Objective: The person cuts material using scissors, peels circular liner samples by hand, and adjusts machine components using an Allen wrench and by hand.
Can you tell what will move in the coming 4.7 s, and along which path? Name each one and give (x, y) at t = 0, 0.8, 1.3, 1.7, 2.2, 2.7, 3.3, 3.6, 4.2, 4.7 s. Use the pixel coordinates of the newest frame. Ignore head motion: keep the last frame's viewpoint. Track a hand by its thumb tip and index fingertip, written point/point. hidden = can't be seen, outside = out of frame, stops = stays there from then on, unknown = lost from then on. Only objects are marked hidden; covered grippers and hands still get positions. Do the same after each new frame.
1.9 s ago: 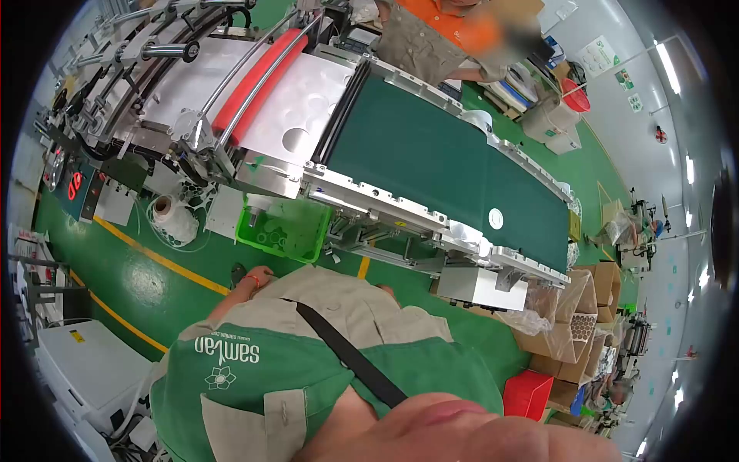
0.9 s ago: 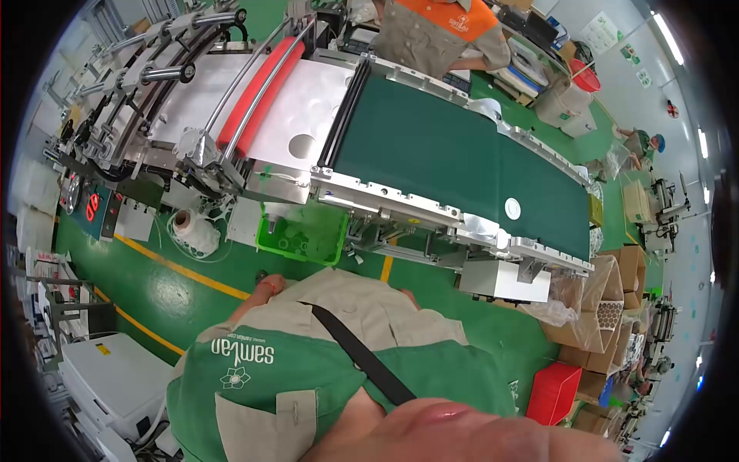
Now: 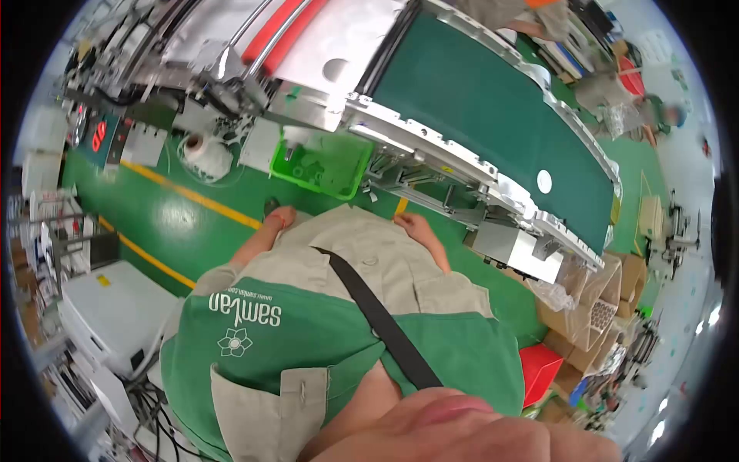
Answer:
orange-handled scissors: (98, 134) (98, 134) (98, 134) (98, 134) (98, 134) (98, 134) (98, 134) (98, 134) (101, 156) (118, 198)
left hand: (294, 219)/(293, 217) (287, 227)/(290, 226) (281, 229)/(284, 227) (280, 237)/(282, 232) (278, 240)/(280, 237) (212, 254)/(211, 249) (137, 255)/(139, 250) (99, 212)/(100, 207) (93, 132)/(92, 127) (108, 125)/(108, 122)
right hand: (396, 220)/(395, 219) (373, 123)/(386, 111) (371, 121)/(384, 109) (373, 124)/(384, 110) (373, 113)/(379, 91) (187, 197)/(190, 199) (117, 144)/(127, 132) (114, 134)/(118, 124) (99, 170)/(107, 162) (113, 210)/(122, 207)

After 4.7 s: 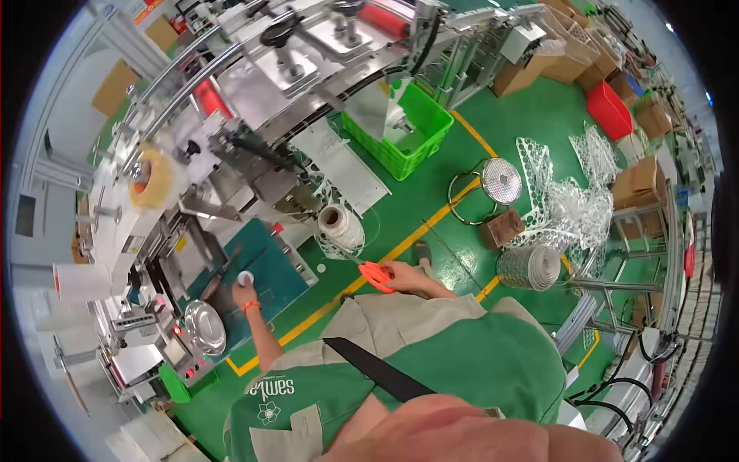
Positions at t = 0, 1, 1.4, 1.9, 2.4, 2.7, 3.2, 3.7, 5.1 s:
orange-handled scissors: (369, 271) (506, 119) (454, 139) (435, 166) (430, 178) (375, 214) (237, 306) (238, 316) (256, 277)
white round liner disc: (245, 278) (498, 132) (438, 159) hidden hidden hidden hidden hidden (241, 308)
left hand: (246, 276)/(239, 279) (497, 126)/(490, 116) (421, 147)/(420, 137) (325, 29)/(299, 23) (254, 132)/(241, 123) (98, 342)/(93, 335) (81, 287)/(81, 280) (87, 301)/(86, 290) (221, 287)/(241, 275)
right hand: (380, 285)/(382, 273) (499, 129)/(498, 120) (463, 154)/(456, 145) (449, 177)/(435, 156) (443, 191)/(427, 168) (376, 230)/(364, 209) (229, 336)/(222, 319) (228, 349)/(222, 325) (250, 323)/(232, 305)

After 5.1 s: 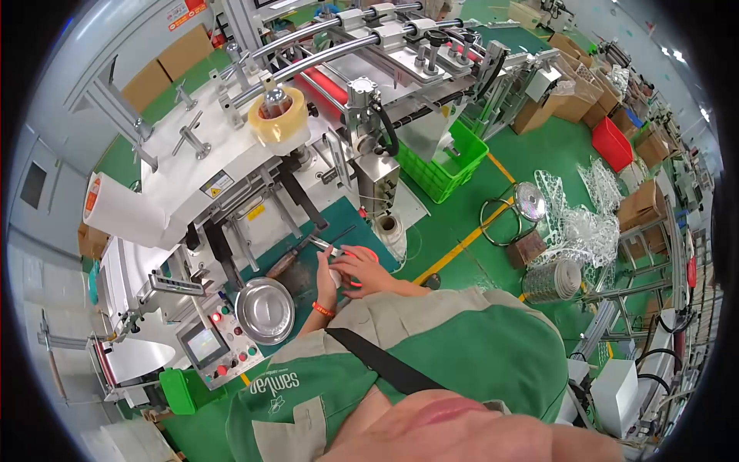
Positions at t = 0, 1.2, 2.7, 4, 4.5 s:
white round liner disc: (335, 278) (440, 233) (493, 129) (495, 125) (490, 155)
left hand: (316, 252)/(336, 246) (449, 224)/(443, 219) (495, 120)/(492, 121) (499, 116)/(495, 115) (496, 147)/(493, 148)
right hand: (348, 291)/(334, 268) (459, 240)/(455, 217) (506, 118)/(505, 120) (506, 112)/(507, 115) (499, 136)/(503, 140)

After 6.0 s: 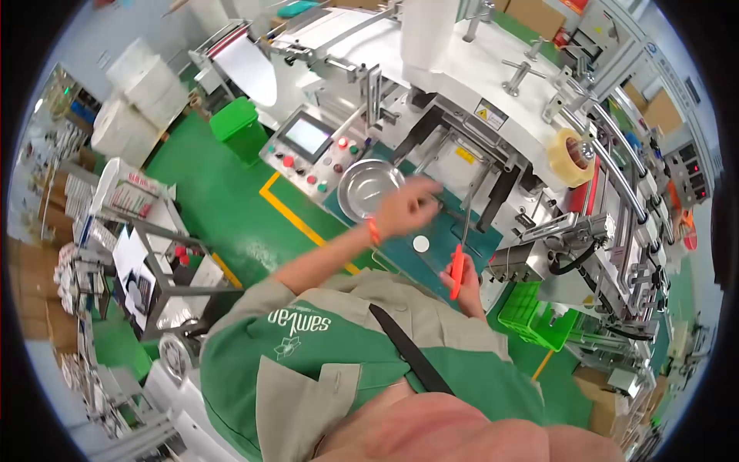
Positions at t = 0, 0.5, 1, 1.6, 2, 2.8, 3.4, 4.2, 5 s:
orange-handled scissors: (460, 256) (421, 200) (358, 122) (344, 105) (338, 80) (346, 83) (353, 65) (429, 236) (456, 262)
wide white tape roll: (430, 30) (444, 34) (452, 35) (426, 18) (417, 17) (422, 14) (436, 26) stops
small piece of white tape: hidden hidden hidden hidden hidden hidden hidden (345, 49) (353, 132)
left hand: (433, 211)/(437, 187) outside (401, 29)/(406, 24) (350, 32)/(356, 23) (341, 38)/(346, 28) (335, 39)/(341, 26) (333, 36)/(345, 24) (334, 82)/(342, 45) (346, 156)/(361, 145)
right hand: (442, 273)/(452, 257) (424, 203)/(409, 189) (349, 119)/(341, 122) (343, 100)/(330, 106) (332, 74)/(325, 83) (337, 74)/(334, 91) (349, 50)/(347, 83) (409, 242)/(438, 245) (413, 243)/(431, 237)

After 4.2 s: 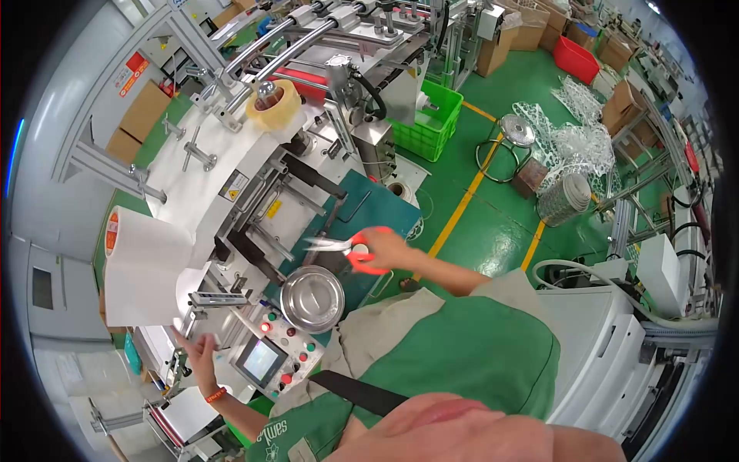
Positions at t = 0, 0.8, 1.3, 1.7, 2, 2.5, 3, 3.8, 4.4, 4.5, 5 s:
orange-handled scissors: (352, 248) (378, 218) stops
white round liner disc: (360, 251) (359, 252) (367, 255) (494, 185) (523, 166) (500, 102) (479, 93) (458, 26) (478, 14) (480, 14) (492, 44)
small piece of white tape: (177, 325) (255, 324) (346, 274) (483, 174) (514, 154) (506, 97) (473, 90) (462, 25) (481, 17) (485, 13) (494, 44)
left hand: (208, 337)/(172, 326) (277, 332)/(267, 318) (359, 285)/(348, 272) (484, 183)/(481, 183) (520, 157)/(517, 159) (496, 100)/(495, 104) (476, 92)/(473, 96) (455, 28)/(451, 28) (468, 11)/(475, 9) (469, 9)/(477, 9) (492, 47)/(490, 46)
right hand: (358, 270)/(360, 240) (361, 261)/(354, 244) (365, 254)/(357, 247) (490, 168)/(481, 166) (514, 157)/(512, 158) (509, 95)/(509, 98) (477, 86)/(476, 90) (466, 24)/(462, 25) (482, 15)/(480, 16) (488, 13)/(486, 12) (494, 48)/(493, 42)

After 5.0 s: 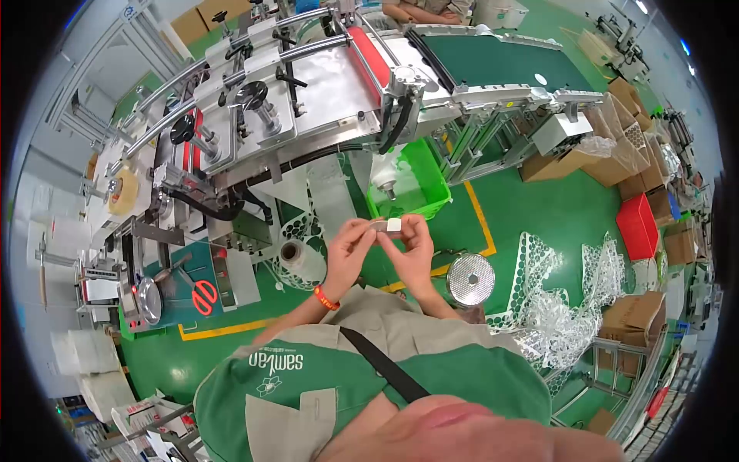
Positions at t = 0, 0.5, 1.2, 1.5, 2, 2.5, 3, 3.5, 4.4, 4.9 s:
white round liner disc: (380, 226) (384, 244) (381, 215) (381, 215) (388, 218) (407, 240) (404, 210) (396, 196) (199, 292) (183, 297)
small piece of white tape: (394, 225) (399, 245) (388, 217) (387, 217) (390, 217) hidden hidden hidden hidden hidden
left hand: (371, 233)/(378, 225) (373, 246)/(377, 232) (380, 212)/(396, 197) (382, 214)/(399, 198) (385, 218)/(395, 202) (399, 234)/(406, 231) (394, 215)/(396, 214) (390, 216)/(392, 203) (199, 303)/(200, 300) (179, 304)/(186, 298)
right hand: (381, 234)/(396, 220) (391, 255)/(398, 244) (395, 216)/(393, 209) (393, 216)/(391, 209) (395, 224)/(404, 218) (412, 241)/(425, 231) (407, 220)/(415, 209) (398, 209)/(404, 197) (207, 290)/(205, 284) (197, 290)/(197, 286)

